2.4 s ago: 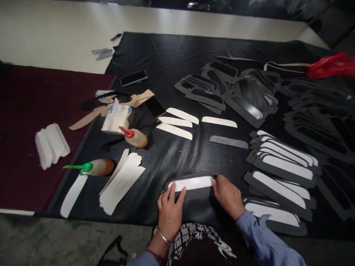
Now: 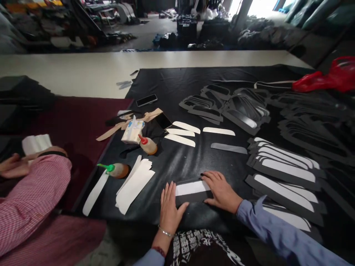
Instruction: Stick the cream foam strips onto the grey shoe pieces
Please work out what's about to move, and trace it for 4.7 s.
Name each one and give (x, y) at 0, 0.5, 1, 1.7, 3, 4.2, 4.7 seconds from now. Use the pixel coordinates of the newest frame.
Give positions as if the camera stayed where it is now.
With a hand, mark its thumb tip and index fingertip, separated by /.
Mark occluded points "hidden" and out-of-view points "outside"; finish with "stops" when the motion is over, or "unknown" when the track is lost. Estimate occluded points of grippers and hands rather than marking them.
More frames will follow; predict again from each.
grey shoe piece with cream strip: (192, 191) (205, 193) (238, 196) (265, 194) stops
cream foam strip: (180, 140) (180, 140) (180, 140) (180, 140) (182, 163) (188, 183) (188, 182)
left hand: (184, 201)/(175, 184) (189, 191)/(189, 189) (223, 185)/(221, 187) (200, 193)/(199, 177) (192, 164)/(190, 162) (181, 202)/(181, 191) (181, 199)/(181, 189)
right hand: (206, 199)/(201, 179) (220, 205)/(216, 182) (253, 217)/(251, 192) (234, 158)/(231, 153) (196, 170)/(199, 172) (195, 187)/(192, 180) (194, 186)/(191, 179)

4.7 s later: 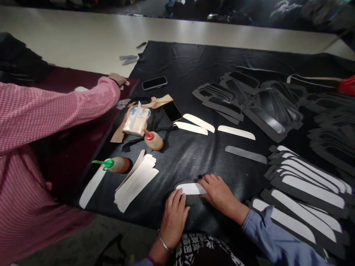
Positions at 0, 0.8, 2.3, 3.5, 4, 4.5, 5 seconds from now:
left hand: (186, 206)/(187, 195) (186, 203)/(190, 192) (184, 202)/(184, 188) (178, 195)/(174, 187) (179, 192)/(176, 192) (178, 189)/(175, 192) (181, 194)/(176, 189)
right hand: (202, 193)/(199, 185) (209, 191)/(207, 180) (220, 185)/(223, 190) stops

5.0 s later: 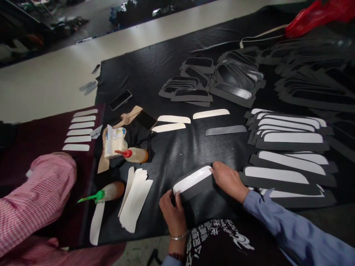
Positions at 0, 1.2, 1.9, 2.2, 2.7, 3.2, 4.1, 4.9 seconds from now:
cream foam strip: (193, 179) (193, 179) (193, 179) (192, 179) (194, 179) (194, 179) (190, 180) (185, 185)
grey shoe piece: (195, 188) (195, 188) (195, 188) (195, 188) (195, 188) (195, 188) (190, 187) (186, 200)
left hand: (178, 193)/(173, 190) (173, 189)/(175, 192) (173, 188)/(174, 191) (170, 188)/(171, 191) (199, 190)/(200, 177) (200, 191)/(197, 176) (181, 186)/(169, 176) (172, 196)/(161, 187)
right hand: (212, 169)/(214, 172) (212, 169)/(214, 172) (212, 169)/(214, 172) (212, 169)/(214, 172) (212, 169)/(214, 172) (207, 163)/(207, 161) (196, 162)/(192, 153) (204, 195)/(192, 177)

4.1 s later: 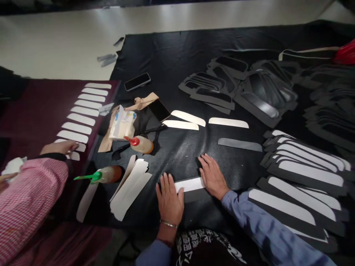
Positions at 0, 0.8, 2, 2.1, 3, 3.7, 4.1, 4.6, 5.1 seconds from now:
cream foam strip: (190, 185) (185, 190) (280, 201) stops
grey shoe piece: (192, 194) (187, 222) (279, 215) stops
cream foam strip: (189, 117) (189, 117) (189, 117) (189, 117) (197, 114) (201, 153) (194, 170) (185, 174) (198, 200)
left hand: (179, 188)/(170, 175) (170, 198)/(160, 184) (195, 188)/(198, 174) (194, 188)/(198, 174) (191, 190)/(190, 175) (187, 184)/(190, 178) (204, 192)/(205, 177) (192, 196)/(191, 180) (190, 207)/(195, 196)
right hand: (202, 169)/(199, 158) (204, 206)/(197, 185) (221, 135)/(219, 130) (209, 130)/(208, 125) (207, 124)/(207, 121) (216, 180)/(214, 171) (207, 201)/(205, 187) (198, 213)/(194, 204) (200, 202)/(196, 193)

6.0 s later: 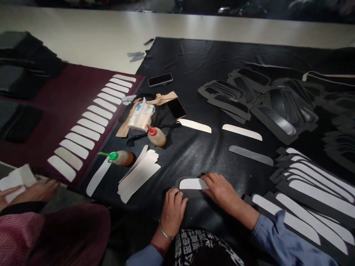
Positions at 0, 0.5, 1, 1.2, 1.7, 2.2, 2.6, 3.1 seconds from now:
left hand: (184, 198)/(184, 194) (183, 198)/(183, 184) (183, 197)/(184, 184) (183, 197)/(184, 184) (183, 196)/(186, 185) stops
right hand: (205, 188)/(201, 179) (201, 186)/(197, 178) (201, 186)/(198, 180) (201, 187)/(198, 181) (210, 187)/(208, 177) (223, 182)/(224, 185) stops

